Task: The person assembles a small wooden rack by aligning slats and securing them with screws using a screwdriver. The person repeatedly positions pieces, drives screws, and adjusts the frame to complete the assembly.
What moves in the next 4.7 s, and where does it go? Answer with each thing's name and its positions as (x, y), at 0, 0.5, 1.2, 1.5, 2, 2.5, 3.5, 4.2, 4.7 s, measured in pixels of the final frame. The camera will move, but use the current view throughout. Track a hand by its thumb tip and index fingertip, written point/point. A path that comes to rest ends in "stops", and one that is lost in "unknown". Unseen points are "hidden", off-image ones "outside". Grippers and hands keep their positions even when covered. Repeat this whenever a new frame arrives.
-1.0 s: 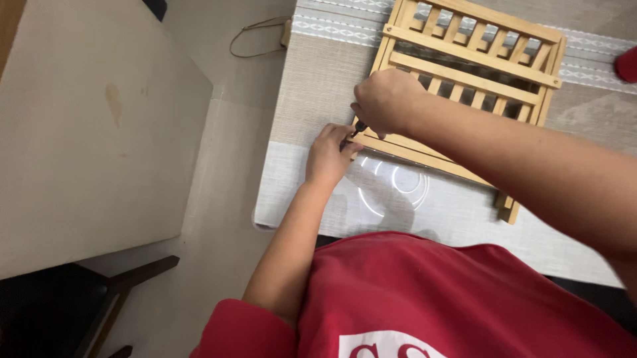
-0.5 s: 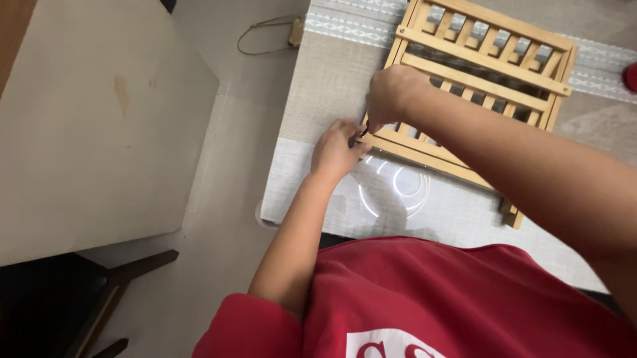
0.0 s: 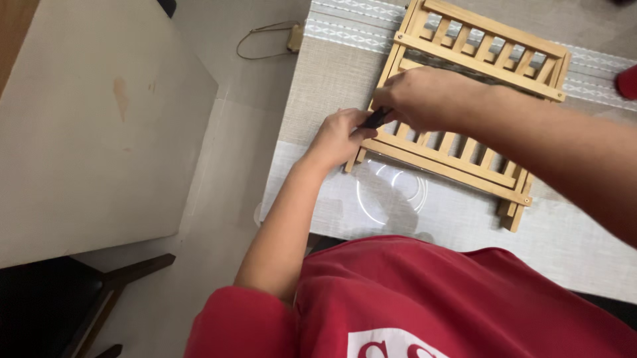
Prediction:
slatted wooden folding rack: (463, 104) (463, 104) (468, 107) (470, 104) (477, 102) (475, 102) (474, 101) (499, 98) (505, 110)
black-handled screwdriver: (374, 119) (364, 120) (376, 126) (383, 124) (403, 139) (403, 141) hidden hidden outside
left hand: (375, 132)/(374, 118) (366, 137)/(362, 118) (371, 120)/(368, 116) (368, 125)/(372, 115) (373, 177)/(370, 166) (373, 173)/(366, 165) (369, 175)/(364, 166) (373, 169)/(365, 160) (388, 139)/(376, 134)
right hand: (391, 120)/(385, 108) (389, 121)/(353, 107) (367, 116)/(368, 85) (389, 110)/(350, 94) (421, 146)/(405, 132) (419, 145)/(403, 134) (393, 169)/(387, 164) (403, 188)/(384, 173) (611, 151)/(620, 159)

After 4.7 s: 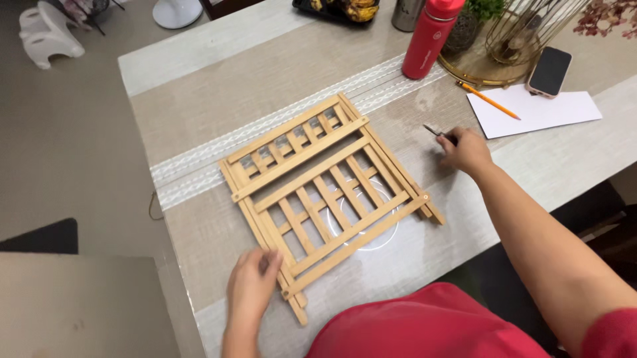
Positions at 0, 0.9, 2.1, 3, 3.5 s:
slatted wooden folding rack: (323, 197) (320, 148) (324, 120) (340, 125) (335, 113)
black-handled screwdriver: (445, 137) (473, 146) stops
left hand: (280, 257)/(270, 258) (305, 96)/(317, 98) (283, 106)/(311, 107) (292, 111)/(321, 117) (299, 95)/(320, 99)
right hand: (435, 143)/(446, 141) (406, 115)/(380, 130) (381, 137)/(384, 120) (372, 122)/(389, 92) (360, 150)/(355, 143)

